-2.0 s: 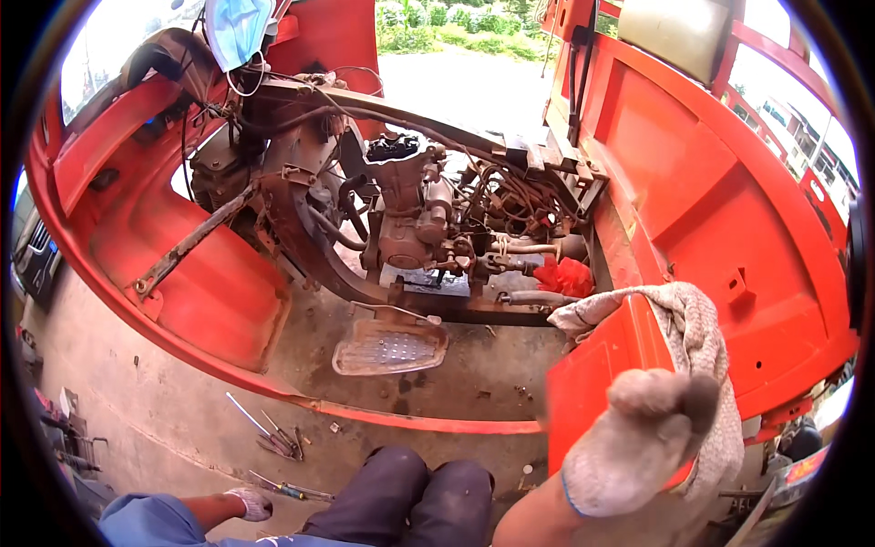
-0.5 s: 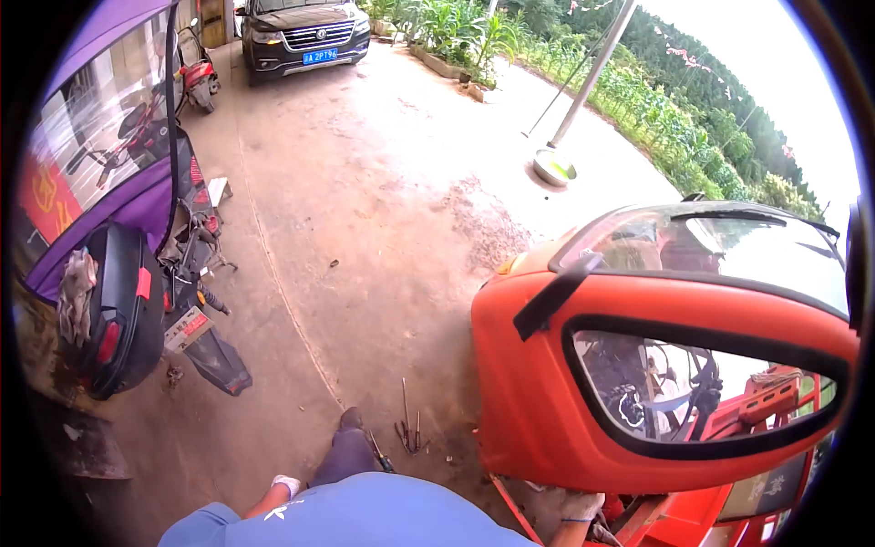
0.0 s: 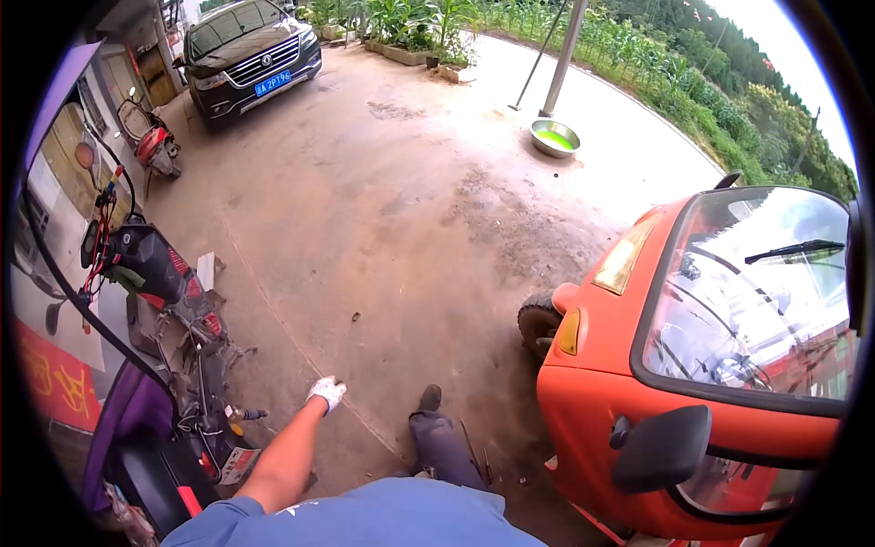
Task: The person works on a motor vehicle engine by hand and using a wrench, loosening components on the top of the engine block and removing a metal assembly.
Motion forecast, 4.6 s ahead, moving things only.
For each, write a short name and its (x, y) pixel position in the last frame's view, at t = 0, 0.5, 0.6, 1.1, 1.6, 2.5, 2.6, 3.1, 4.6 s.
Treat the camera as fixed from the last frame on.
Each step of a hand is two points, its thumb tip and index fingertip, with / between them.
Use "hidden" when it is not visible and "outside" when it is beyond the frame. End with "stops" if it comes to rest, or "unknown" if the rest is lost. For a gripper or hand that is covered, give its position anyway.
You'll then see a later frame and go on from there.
left hand: (343, 386)/(338, 384) (309, 348)/(305, 353) (318, 335)/(317, 342) (431, 180)/(430, 183) (528, 156)/(525, 159) (709, 220)/(706, 222) (710, 237)/(707, 239) (694, 344)/(693, 346) (706, 357)/(704, 354)
right hand: (644, 487)/(652, 483) (514, 387)/(509, 389) (514, 373)/(509, 375) (574, 256)/(572, 263) (626, 226)/(621, 230) (689, 282)/(685, 288) (688, 298)/(683, 303) (688, 354)/(687, 357) (686, 352)/(683, 352)

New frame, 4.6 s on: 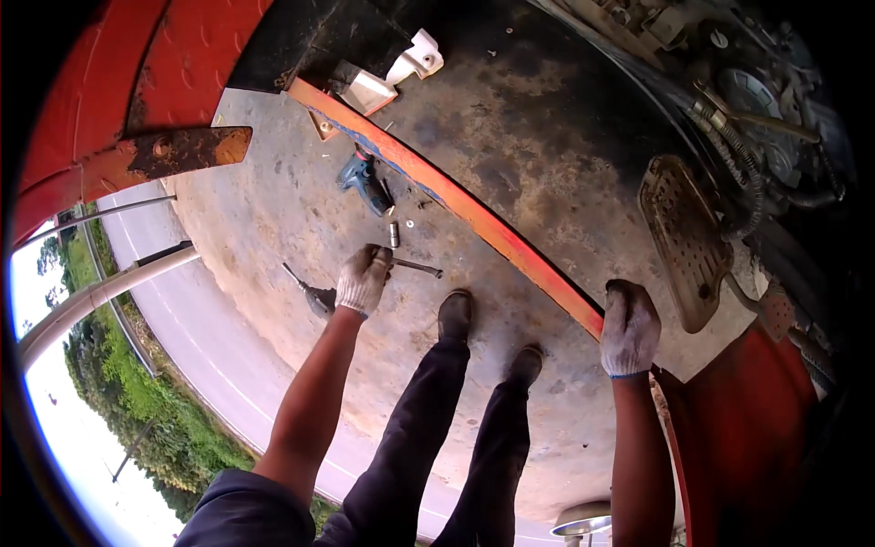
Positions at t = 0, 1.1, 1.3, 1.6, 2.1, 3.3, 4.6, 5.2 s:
double-ended metal ring wrench: (402, 263) (707, 289) (678, 321) (655, 463) outside hidden hidden hidden
left hand: (384, 249)/(389, 258) (628, 274)/(629, 270) (606, 318)/(611, 313) (551, 473)/(544, 445) outside/(614, 522) unknown
right hand: (620, 292)/(614, 289) (626, 270)/(610, 262) (699, 320)/(665, 293) (716, 451)/(665, 438) unknown

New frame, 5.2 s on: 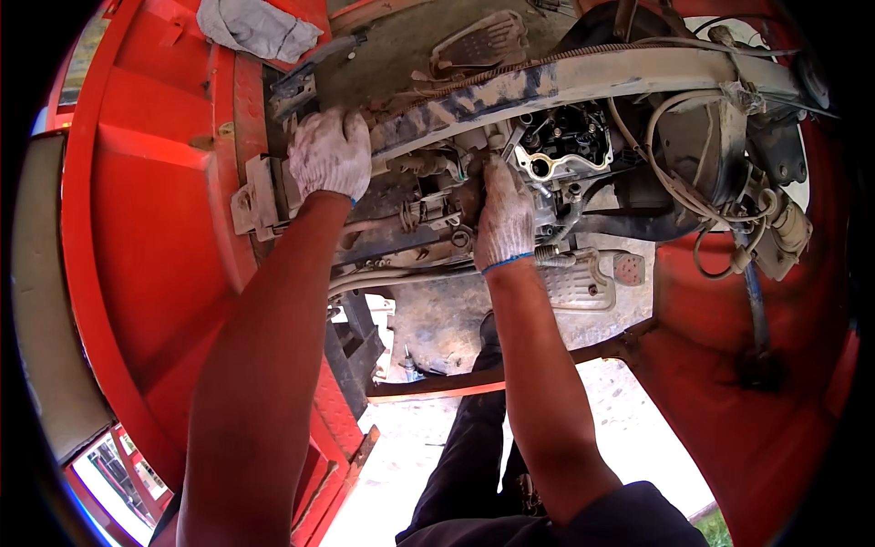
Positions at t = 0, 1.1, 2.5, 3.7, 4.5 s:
double-ended metal ring wrench: (498, 167) (492, 173) (536, 183) (475, 169) (523, 195)
right hand: (500, 158)/(483, 162) (503, 159)/(484, 157) (525, 171)/(519, 178) (499, 136)/(476, 127) (531, 163)/(512, 173)

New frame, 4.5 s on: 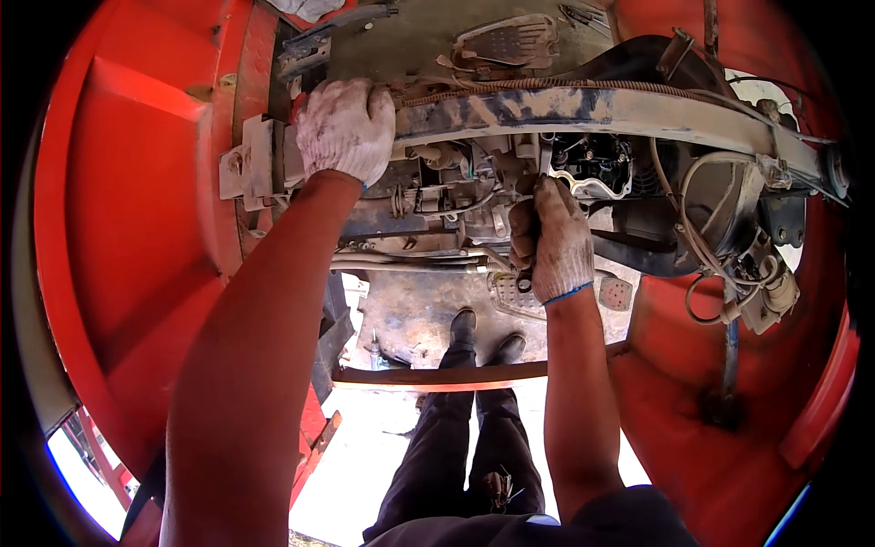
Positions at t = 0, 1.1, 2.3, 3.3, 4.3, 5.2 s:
double-ended metal ring wrench: (537, 209) (569, 201) (495, 183) (530, 203) (528, 203) (570, 213)
right hand: (552, 179)/(531, 185) (565, 175)/(553, 192) (522, 150)/(499, 144) (546, 172)/(522, 167) (543, 170)/(519, 164) (577, 181)/(552, 184)

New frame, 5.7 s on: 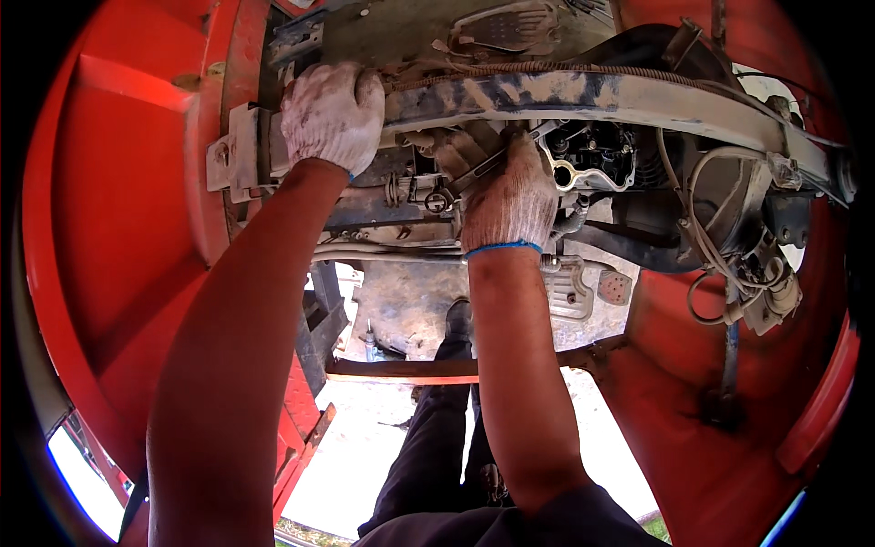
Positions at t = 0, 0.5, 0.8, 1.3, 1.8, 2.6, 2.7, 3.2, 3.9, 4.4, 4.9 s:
double-ended metal ring wrench: (492, 163) (495, 162) (489, 165) (641, 190) (497, 165) (558, 207) (533, 199) (517, 181) (516, 181) (600, 169) (589, 190)
right hand: (525, 136)/(501, 120) (523, 138)/(501, 121) (524, 139)/(501, 124) (635, 161)/(614, 172) (525, 140)/(505, 126) (571, 178)/(548, 179) (548, 167)/(528, 160) (542, 145)/(518, 142) (538, 149)/(522, 140) (607, 153)/(598, 168) (565, 191)/(573, 178)

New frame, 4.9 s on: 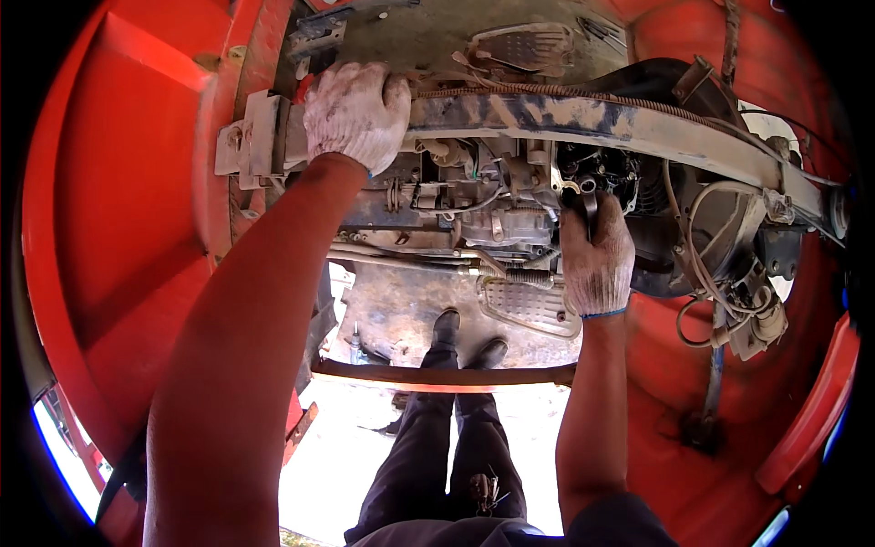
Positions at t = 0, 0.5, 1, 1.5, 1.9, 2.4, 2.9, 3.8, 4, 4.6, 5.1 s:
double-ended metal ring wrench: (592, 212) (595, 178) (583, 140) (583, 144) (586, 147) (588, 147) (590, 147) (595, 152) stops
right hand: (570, 210)/(577, 199) (579, 156)/(594, 136) (568, 130)/(588, 118) (564, 133)/(585, 125) (570, 137)/(584, 128) (571, 140)/(589, 136) (566, 134)/(590, 125) (571, 134)/(595, 132) (574, 132)/(596, 124) (568, 133)/(596, 121) (566, 132)/(596, 128)

